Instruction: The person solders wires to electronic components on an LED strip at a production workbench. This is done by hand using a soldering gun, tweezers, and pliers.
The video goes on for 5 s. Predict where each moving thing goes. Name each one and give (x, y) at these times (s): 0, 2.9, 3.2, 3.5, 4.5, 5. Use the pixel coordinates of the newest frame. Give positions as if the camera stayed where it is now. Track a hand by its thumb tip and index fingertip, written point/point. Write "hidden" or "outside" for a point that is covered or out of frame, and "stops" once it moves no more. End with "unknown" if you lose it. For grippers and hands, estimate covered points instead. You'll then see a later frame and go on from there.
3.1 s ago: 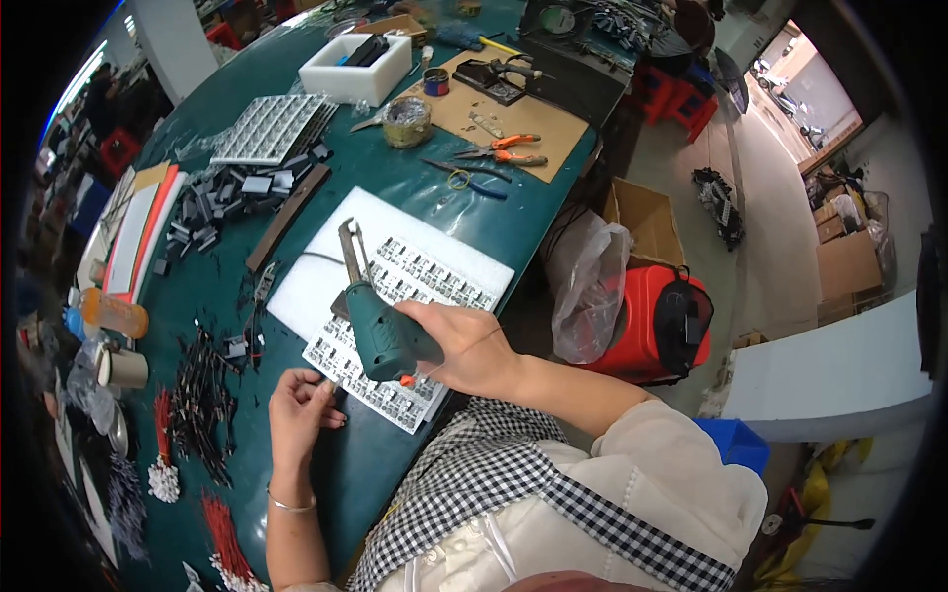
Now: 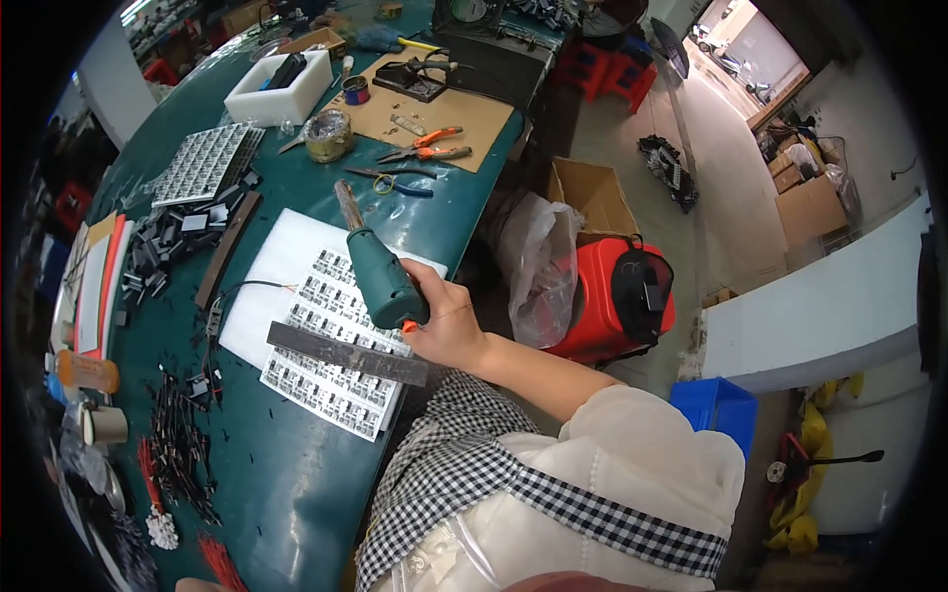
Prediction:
green soldering gun: (376, 266) (468, 198) (490, 191) (471, 182) (431, 273) (337, 299)
right hand: (403, 315)/(402, 259) (439, 269)/(443, 226) (465, 260)/(476, 218) (454, 241)/(458, 221) (440, 317)/(458, 265) (339, 390)/(338, 358)

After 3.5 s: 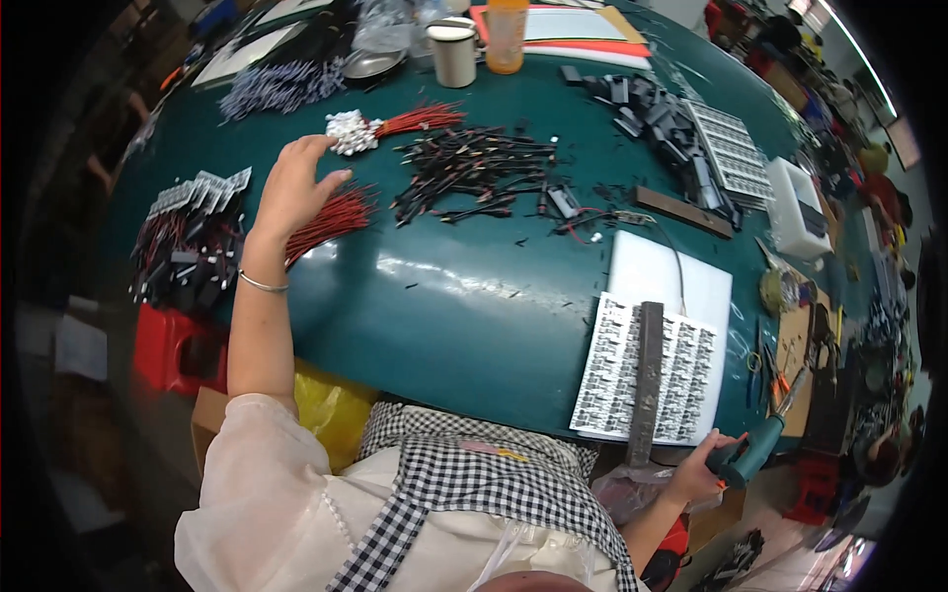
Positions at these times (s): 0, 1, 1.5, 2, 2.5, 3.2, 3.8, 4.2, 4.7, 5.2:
green soldering gun: (764, 437) (721, 443) (722, 390) (721, 389) (706, 388) (690, 385) (706, 407) (714, 381) stops
short black connector cable: hidden hidden (635, 376) (628, 385) (619, 390) (610, 371) (635, 356) (622, 389) stops
left hand: (346, 171)/(339, 144) (455, 152)/(447, 154) (603, 343)/(590, 345) (605, 364)/(584, 360) (595, 373)/(588, 368) (602, 354)/(606, 337) (632, 369)/(647, 367) (616, 395)/(624, 380) (622, 406)/(621, 402) (617, 414)/(626, 392)
right hand: (718, 432)/(733, 432) (684, 454)/(730, 464) (657, 410)/(679, 400) (658, 412)/(673, 403) (643, 418)/(668, 402) (618, 414)/(650, 399) (622, 418)/(665, 398) (629, 403)/(678, 378) (634, 403)/(681, 381) (633, 410)/(687, 386)

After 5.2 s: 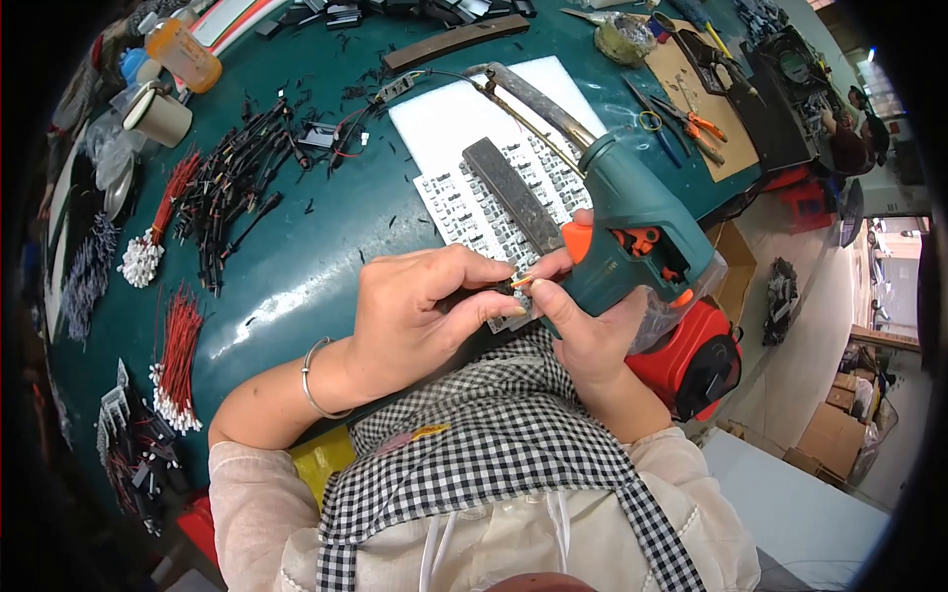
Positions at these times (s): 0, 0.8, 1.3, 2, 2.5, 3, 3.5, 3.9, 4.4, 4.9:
left hand: (517, 308)/(506, 279) (515, 308)/(508, 285) (520, 304)/(512, 287) (520, 301)/(504, 287) (514, 288)/(510, 277) (516, 289)/(520, 285) (518, 291)/(518, 286) (516, 295)/(511, 281) (511, 276)/(516, 271) (511, 295)/(501, 274)

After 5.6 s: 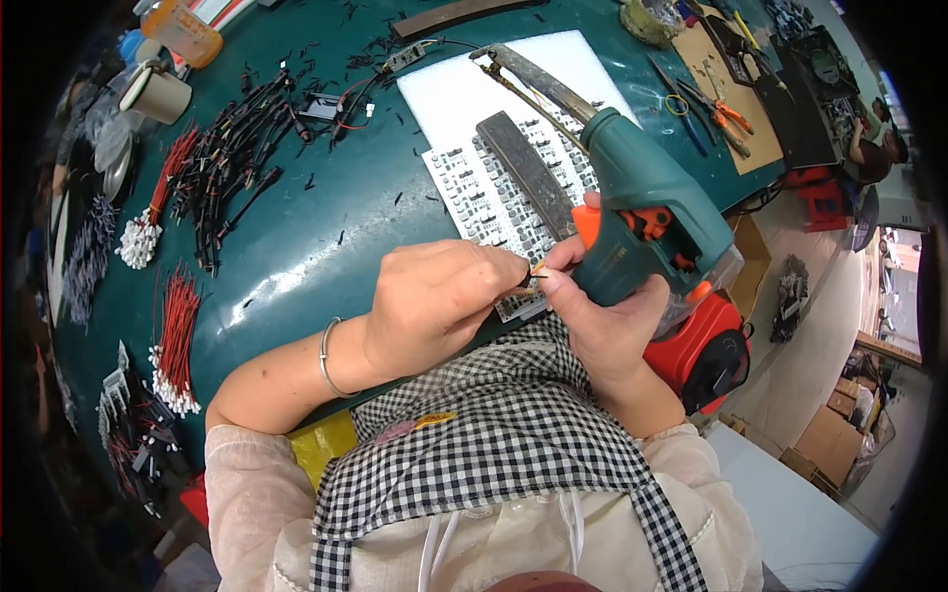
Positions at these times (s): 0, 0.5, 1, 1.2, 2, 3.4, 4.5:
green soldering gun: (628, 163) (614, 176) (629, 159) (626, 159) (651, 162) (593, 153) (622, 231)
short black connector cable: (526, 277) (517, 257) (520, 262) (524, 270) (523, 260) (487, 277) (405, 178)
left hand: (518, 284)/(516, 278) (522, 270)/(517, 251) (522, 276)/(515, 259) (526, 284)/(518, 264) (524, 266)/(525, 253) (517, 285)/(506, 272) (426, 178)/(415, 181)
right hand: (545, 277)/(589, 196) (543, 281)/(583, 206) (548, 268)/(594, 193) (549, 266)/(593, 192) (561, 257)/(607, 193) (534, 260)/(564, 195) (585, 326)/(598, 261)

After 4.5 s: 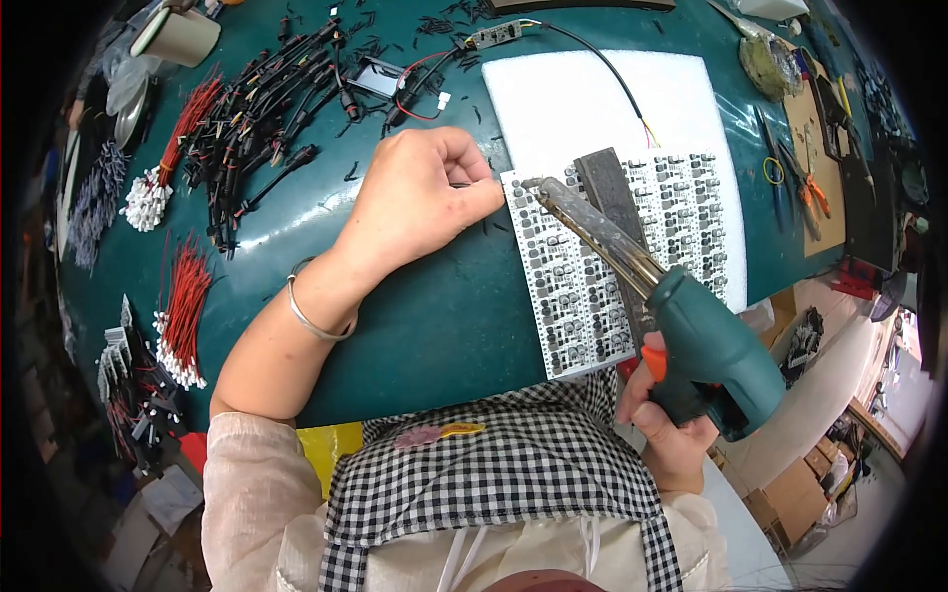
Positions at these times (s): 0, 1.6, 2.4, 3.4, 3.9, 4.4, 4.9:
green soldering gun: (692, 318) (700, 295) (685, 305) (665, 286) (736, 290) (725, 299) (713, 309)
short black connector cable: (468, 184) (468, 177) (488, 173) (486, 177) (484, 177) (493, 182) (490, 183)
right hand: (629, 412)/(655, 333) (637, 397)/(669, 317) (629, 404)/(662, 332) (611, 388)/(640, 335) (661, 388)/(693, 316) (662, 398)/(696, 319) (656, 405)/(687, 327)

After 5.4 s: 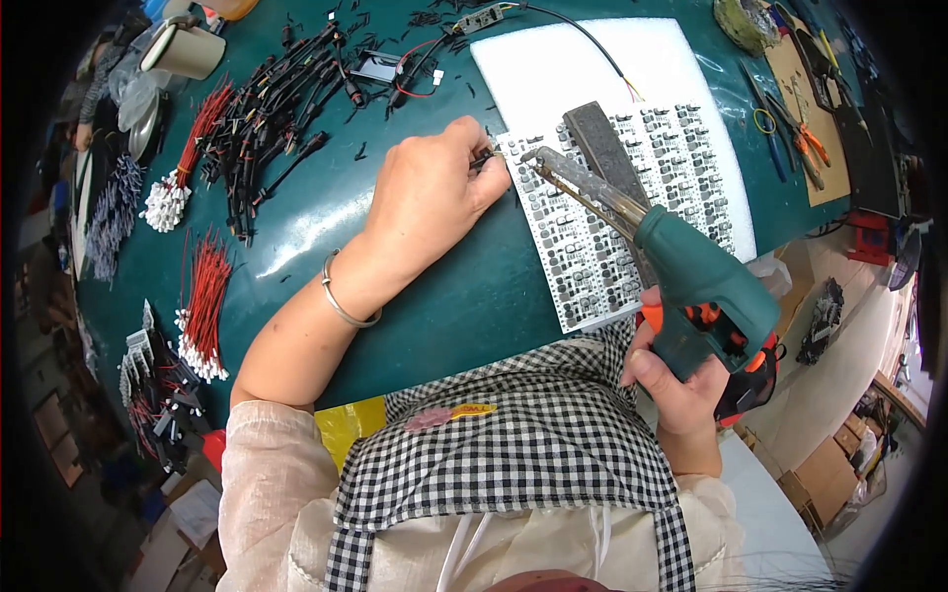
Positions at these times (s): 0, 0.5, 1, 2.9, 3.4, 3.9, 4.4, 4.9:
green soldering gun: (684, 259) (658, 255) (676, 254) (674, 265) (662, 263) (746, 249) (769, 251) (768, 220)
short black connector cable: (481, 158) (486, 159) (487, 159) (507, 164) (509, 165) (510, 163) (484, 175) (454, 186)
left hand: (499, 161)/(478, 156) (497, 163)/(482, 154) (499, 164)/(485, 154) (495, 169)/(499, 157) (495, 168)/(500, 156) (499, 170)/(501, 156) (437, 197)/(453, 160) (171, 252)/(171, 251)
right hand: (632, 360)/(656, 294) (612, 349)/(628, 311) (624, 350)/(652, 297) (626, 355)/(648, 305) (615, 356)/(629, 321) (675, 348)/(697, 271) (702, 345)/(717, 261) (710, 316)/(724, 234)

